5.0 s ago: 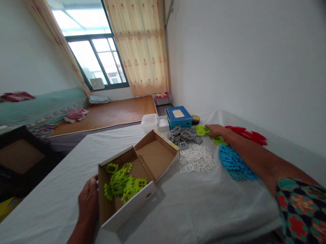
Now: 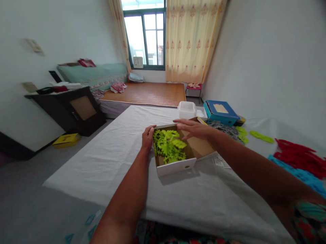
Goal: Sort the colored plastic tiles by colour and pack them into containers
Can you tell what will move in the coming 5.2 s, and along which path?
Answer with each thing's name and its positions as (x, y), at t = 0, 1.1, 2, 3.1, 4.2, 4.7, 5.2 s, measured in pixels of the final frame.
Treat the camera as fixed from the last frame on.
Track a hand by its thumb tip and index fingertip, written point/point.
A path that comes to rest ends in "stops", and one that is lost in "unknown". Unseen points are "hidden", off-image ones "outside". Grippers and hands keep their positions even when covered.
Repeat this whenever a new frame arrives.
handful of lime green tiles: (243, 134) (243, 131) (254, 136) (253, 135) (252, 139) (252, 141) (258, 141)
right hand: (180, 125)/(174, 121) (245, 138)/(232, 124) (257, 138)/(253, 131) (259, 136)/(252, 131) (260, 145)/(250, 136) (261, 148)/(248, 139) (262, 146)/(257, 136)

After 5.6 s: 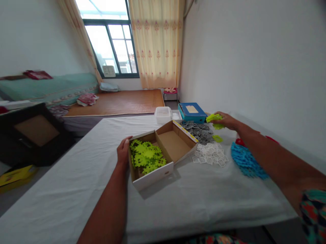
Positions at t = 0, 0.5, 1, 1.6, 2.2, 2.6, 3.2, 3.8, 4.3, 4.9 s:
yellow and white cardboard shoebox: (150, 159) (153, 159) (149, 160) (150, 161) (152, 160) (152, 160) (157, 156) (152, 161) (147, 157) (147, 162)
handful of lime green tiles: (215, 120) (148, 156) (148, 156) (148, 156) (148, 156) (148, 156) (148, 156) (148, 156) hidden hidden
single lime green tile: (218, 138) (218, 138) (218, 138) (219, 134) (141, 168) (141, 168) hidden hidden hidden hidden
left hand: (128, 141)/(131, 138) (128, 141)/(132, 139) (128, 141)/(131, 138) (128, 141)/(131, 138) (128, 141)/(132, 139) (127, 141)/(130, 136) (128, 142)/(131, 137) (126, 142)/(132, 138) (120, 142)/(128, 138) (124, 141)/(127, 137)
right hand: (209, 123)/(210, 118) (155, 136)/(151, 130) (209, 120)/(207, 117) (213, 133)/(217, 133) (187, 138)/(187, 129) (168, 139)/(164, 136) unknown

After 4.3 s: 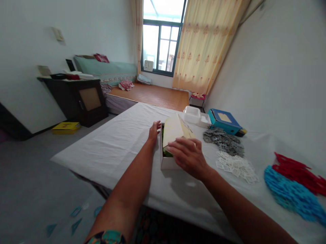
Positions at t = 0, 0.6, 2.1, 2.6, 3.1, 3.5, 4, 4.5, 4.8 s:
yellow and white cardboard shoebox: (176, 141) (176, 145) (270, 129) (268, 134) stops
left hand: (155, 122)/(161, 122) (160, 121)/(161, 120) (172, 129)/(170, 127) (173, 133)/(172, 129) (176, 134)/(175, 132) (180, 133)/(178, 132) (187, 135)/(189, 134) (183, 138)/(188, 137) (183, 137)/(188, 137)
right hand: (178, 154)/(170, 148) (189, 154)/(186, 145) (288, 130)/(287, 131) (290, 140)/(287, 143) unknown

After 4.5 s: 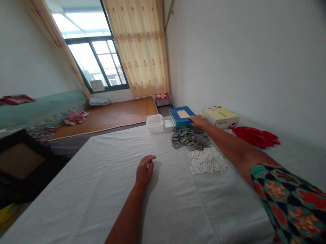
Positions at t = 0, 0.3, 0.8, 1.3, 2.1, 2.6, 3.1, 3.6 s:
clear plastic container: (155, 125) (155, 125) (155, 125) (155, 126) (168, 169) (171, 167) (165, 172) (170, 172)
clear plastic lid: (155, 120) (155, 120) (155, 120) (154, 121) (167, 162) (167, 157) (144, 159) (131, 169)
left hand: (152, 162)/(156, 158) (151, 162)/(156, 158) (152, 164)/(158, 159) (153, 165)/(159, 160) (146, 156)/(149, 153) (146, 156)/(149, 151) (131, 158)/(127, 150) (123, 164)/(120, 156)
right hand: (190, 123)/(188, 119) (191, 123)/(188, 119) (164, 130)/(163, 123) (157, 128)/(155, 125) (185, 181)/(173, 169) (194, 165)/(184, 159) (169, 168)/(160, 162) (195, 177)/(189, 166)

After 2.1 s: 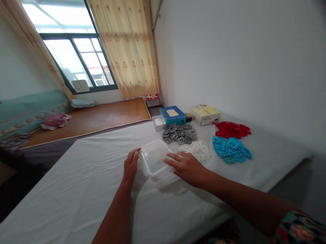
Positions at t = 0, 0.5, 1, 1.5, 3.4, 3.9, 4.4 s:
clear plastic lid: (157, 157) (158, 151) (135, 157) (123, 168) (124, 172) stops
handful of red tiles: (230, 129) (230, 129) (230, 129) (230, 129) hidden (225, 127) (226, 112)
left hand: (137, 153)/(139, 150) (137, 153)/(140, 148) (121, 156)/(117, 149) (114, 163)/(110, 156) (106, 164)/(104, 159) stops
right hand: (174, 171)/(163, 161) (181, 155)/(172, 151) (159, 160)/(151, 155) (182, 165)/(177, 156) unknown

